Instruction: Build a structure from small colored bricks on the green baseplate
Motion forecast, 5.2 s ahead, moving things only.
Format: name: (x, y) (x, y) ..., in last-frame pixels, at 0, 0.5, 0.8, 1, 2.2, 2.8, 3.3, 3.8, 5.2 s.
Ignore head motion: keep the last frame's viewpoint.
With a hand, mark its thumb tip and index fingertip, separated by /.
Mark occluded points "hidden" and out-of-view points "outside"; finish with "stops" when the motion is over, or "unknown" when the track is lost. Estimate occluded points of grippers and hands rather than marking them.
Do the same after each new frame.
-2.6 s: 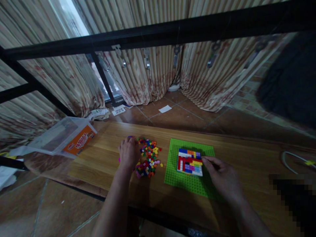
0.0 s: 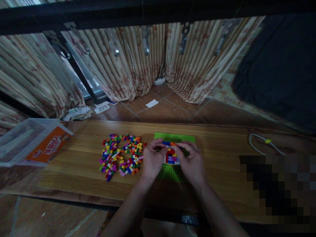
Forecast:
left hand: (167, 147)/(164, 140) (164, 147)/(165, 142) (164, 147)/(163, 141) (164, 147)/(164, 141) (163, 154)/(167, 141) (129, 144)/(131, 138) (128, 148)/(130, 146) (131, 149)/(131, 151) (139, 143)/(138, 138)
right hand: (175, 147)/(175, 146) (171, 146)/(171, 145) (170, 147)/(169, 145) (172, 146)/(170, 144) (179, 154)/(179, 150) (190, 144)/(191, 143) (189, 144)/(190, 142) stops

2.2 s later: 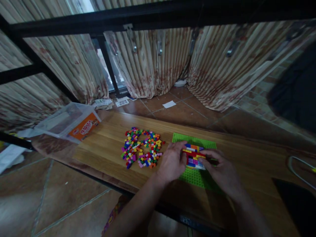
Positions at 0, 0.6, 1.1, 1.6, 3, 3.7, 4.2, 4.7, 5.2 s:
blue brick: hidden hidden hidden hidden hidden (192, 153) (182, 148) (161, 143) (144, 139)
small green brick: hidden hidden hidden hidden hidden (196, 152) (189, 152) (160, 160) hidden
left hand: (184, 154)/(189, 143) (150, 138)/(152, 133) (148, 141)/(149, 141) (151, 143)/(150, 145) (162, 139)/(160, 134) (193, 157)/(194, 153) (186, 151)/(186, 148) (129, 133)/(130, 131) (122, 133)/(124, 131)
right hand: (200, 157)/(199, 154) (215, 150)/(215, 149) (215, 150)/(214, 148) (215, 149)/(214, 148) (215, 149)/(212, 148) (194, 154)/(191, 153) (189, 156)/(189, 154) (161, 162)/(159, 161) (148, 168)/(142, 162)

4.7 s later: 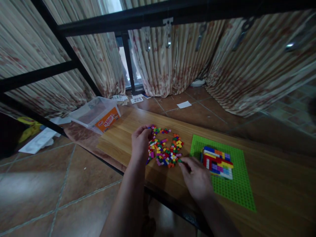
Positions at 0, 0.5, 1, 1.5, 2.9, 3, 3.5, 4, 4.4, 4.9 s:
blue brick: (186, 143) (167, 137) (152, 131) (152, 131) (182, 147) (183, 147) (171, 140) (184, 147) (200, 154) (191, 152)
small blue brick: hidden hidden hidden hidden hidden hidden hidden hidden (202, 156) (236, 156)
left hand: (153, 129)/(153, 127) (146, 129)/(146, 127) (153, 133)/(154, 128) (154, 137)/(155, 129) (186, 146)/(181, 154) (188, 147)/(183, 154) (174, 137)/(171, 143) (188, 147)/(184, 149) (202, 153)/(198, 160) (202, 155)/(203, 152)
right hand: (181, 162)/(178, 161) (167, 166)/(162, 160) (168, 160)/(164, 161) (166, 165)/(162, 162) (182, 149)/(182, 148) (182, 149)/(183, 149) (174, 158)/(168, 159) (183, 150)/(183, 146) (202, 158)/(199, 152) (238, 160)/(233, 154)

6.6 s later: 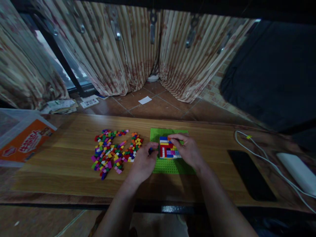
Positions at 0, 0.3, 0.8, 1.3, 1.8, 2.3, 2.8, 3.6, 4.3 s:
blue brick: (151, 151) (150, 150) (151, 147) (151, 147) (151, 147) hidden hidden hidden (162, 146)
left hand: (157, 152)/(160, 146) (155, 150)/(158, 144) (156, 149)/(156, 142) (156, 151)/(155, 141) (155, 149)/(156, 142) (161, 151)/(167, 143) (167, 152)/(173, 147) (167, 152)/(172, 146) (164, 149)/(166, 147)
right hand: (172, 139)/(167, 138) (172, 139)/(168, 137) (173, 139)/(168, 138) (172, 139)/(169, 142) (177, 136)/(174, 141) (176, 140)/(172, 140) (174, 139)/(172, 141) (172, 140)/(171, 140) (185, 133)/(185, 136)

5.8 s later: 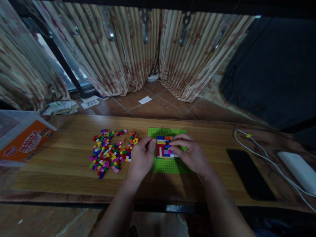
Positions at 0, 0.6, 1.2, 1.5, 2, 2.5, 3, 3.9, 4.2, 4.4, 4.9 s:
left hand: (156, 141)/(157, 144) (160, 147)/(160, 140) (160, 146)/(160, 140) (160, 147)/(160, 140) (161, 147)/(160, 140) (158, 147)/(159, 139) (159, 147)/(159, 140) (160, 146)/(160, 139) (161, 145)/(160, 140) stops
right hand: (171, 148)/(168, 146) (168, 150)/(167, 150) (179, 142)/(177, 141) (180, 141)/(177, 140) (178, 141)/(176, 141) (176, 143)/(174, 141) (173, 145)/(172, 141) (168, 148)/(167, 148) stops

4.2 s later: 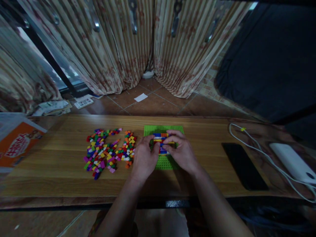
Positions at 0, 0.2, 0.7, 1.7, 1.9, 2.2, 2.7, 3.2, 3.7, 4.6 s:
small dark green brick: hidden hidden hidden hidden hidden hidden hidden hidden (135, 155) (177, 132)
left hand: (157, 143)/(156, 137) (158, 143)/(156, 137) (159, 142)/(156, 137) (156, 145)/(160, 139) (157, 145)/(161, 140) (157, 145)/(162, 140) (147, 142)/(151, 134) (111, 134)/(114, 130) (102, 137)/(104, 132) (134, 140)/(137, 137)
right hand: (164, 145)/(164, 144) (165, 145)/(164, 144) (164, 144)/(164, 145) (169, 142)/(168, 140) (169, 143)/(168, 141) (169, 144)/(169, 141) (166, 146)/(167, 138) (146, 158)/(141, 159) (138, 158)/(133, 155) (177, 134)/(179, 132)

